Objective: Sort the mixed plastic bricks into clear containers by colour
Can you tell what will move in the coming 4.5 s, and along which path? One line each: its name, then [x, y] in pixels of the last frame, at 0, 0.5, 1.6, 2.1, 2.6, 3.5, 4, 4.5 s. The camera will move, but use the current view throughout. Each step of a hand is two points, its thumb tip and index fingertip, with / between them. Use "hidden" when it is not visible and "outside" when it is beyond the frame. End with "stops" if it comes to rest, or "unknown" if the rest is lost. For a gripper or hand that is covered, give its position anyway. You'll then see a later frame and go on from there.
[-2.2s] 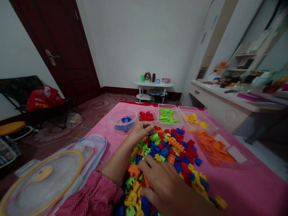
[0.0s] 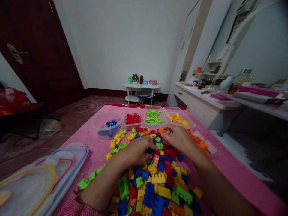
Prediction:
bunch of orange bricks: [162, 131] [159, 130] [185, 118] hidden hidden hidden hidden hidden
long orange brick: [158, 146] [158, 146] [158, 146] [158, 146] [188, 124] [200, 130] hidden hidden
left hand: [151, 157]/[161, 152] [158, 167]/[158, 159] [153, 133]/[151, 137] [151, 134]/[149, 137] [150, 133]/[149, 136] [150, 134]/[149, 138] [150, 134]/[149, 138] [137, 117]/[137, 119]
right hand: [164, 133]/[163, 131] [161, 133]/[159, 130] [183, 117]/[187, 114] [174, 133]/[169, 130] [185, 127]/[184, 122] [198, 130]/[201, 131] [201, 134]/[199, 129] [159, 143]/[154, 135]

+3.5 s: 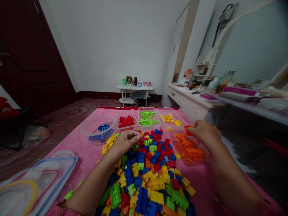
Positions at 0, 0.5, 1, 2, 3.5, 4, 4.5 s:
pile of mixed plastic bricks: [146, 174] [146, 174] [146, 174] [133, 170] [140, 168] [135, 178] [135, 178]
left hand: [142, 137]/[141, 140] [142, 137]/[141, 140] [127, 120]/[128, 122] [76, 100]/[81, 100] [108, 112]/[110, 113] [135, 147]/[136, 137] [133, 157]/[137, 151]
right hand: [189, 129]/[192, 130] [192, 133]/[191, 128] [150, 145]/[145, 137] [79, 209]/[80, 205] [93, 214]/[90, 209] [146, 138]/[144, 137] [144, 155]/[142, 153]

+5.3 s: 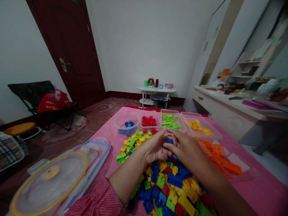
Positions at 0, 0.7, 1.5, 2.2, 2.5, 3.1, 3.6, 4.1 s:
bunch of blue bricks: [169, 143] [121, 124] [120, 127] [118, 129] stops
bunch of blue bricks: hidden hidden hidden hidden [165, 148] [166, 141] [141, 122] [127, 127]
left hand: [167, 127]/[175, 141] [138, 126]/[135, 118] [140, 131]/[138, 129] [155, 158]/[160, 155] [160, 150]/[159, 146] [169, 132]/[172, 141] [143, 116]/[145, 115] [150, 137]/[154, 134]
right hand: [168, 143]/[164, 131] [166, 142]/[161, 134] [173, 151]/[166, 150] [170, 162]/[163, 158] [172, 154]/[168, 150] [166, 143]/[165, 134] [168, 138]/[168, 133] [163, 155]/[155, 146]

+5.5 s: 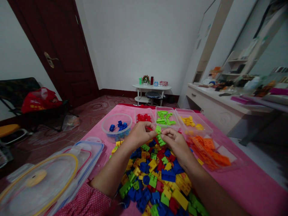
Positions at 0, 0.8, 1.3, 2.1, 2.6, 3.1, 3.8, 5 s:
bunch of green bricks: [160, 136] [167, 120] [164, 119] hidden hidden hidden hidden hidden
bunch of small green bricks: hidden hidden [167, 142] [161, 137] [164, 140] hidden hidden hidden
bunch of red bricks: hidden hidden hidden hidden hidden hidden [162, 139] [154, 119]
left hand: [155, 134]/[156, 134] [151, 128]/[154, 128] [147, 145]/[151, 140] [161, 133]/[160, 128] [152, 134]/[153, 132] [144, 135]/[147, 133] [150, 143]/[150, 144] [149, 142]/[150, 142]
right hand: [161, 135]/[162, 136] [170, 112]/[168, 115] [166, 142]/[165, 138] [162, 141]/[160, 133] [161, 144]/[156, 133] unknown

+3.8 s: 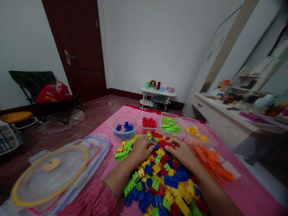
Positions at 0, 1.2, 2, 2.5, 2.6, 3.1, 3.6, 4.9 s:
pile of mixed plastic bricks: [162, 174] [162, 174] [160, 176] [159, 178] [160, 178] [161, 175] [154, 170] [161, 162]
bunch of red bricks: [166, 145] [160, 125] [151, 123] stops
left hand: [154, 147]/[155, 148] [154, 146]/[155, 146] [155, 144]/[156, 144] [156, 140]/[158, 139] [156, 141]/[158, 140] [155, 141]/[156, 146] [153, 136]/[156, 140] [139, 116]/[140, 117]
right hand: [167, 147]/[167, 145] [164, 113]/[158, 120] unknown

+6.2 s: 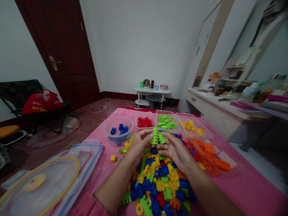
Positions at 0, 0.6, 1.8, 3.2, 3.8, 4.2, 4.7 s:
bunch of green bricks: [158, 137] [165, 139] hidden hidden hidden hidden hidden
bunch of yellow bricks: hidden hidden [169, 139] hidden [189, 126] stops
flat yellow brick: hidden hidden hidden hidden hidden [153, 151] [151, 140]
left hand: [155, 134]/[153, 133] [158, 139]/[159, 140] [163, 148]/[163, 150] [166, 156]/[166, 146] [158, 155]/[163, 149] [151, 154]/[154, 147] [156, 142]/[153, 140]

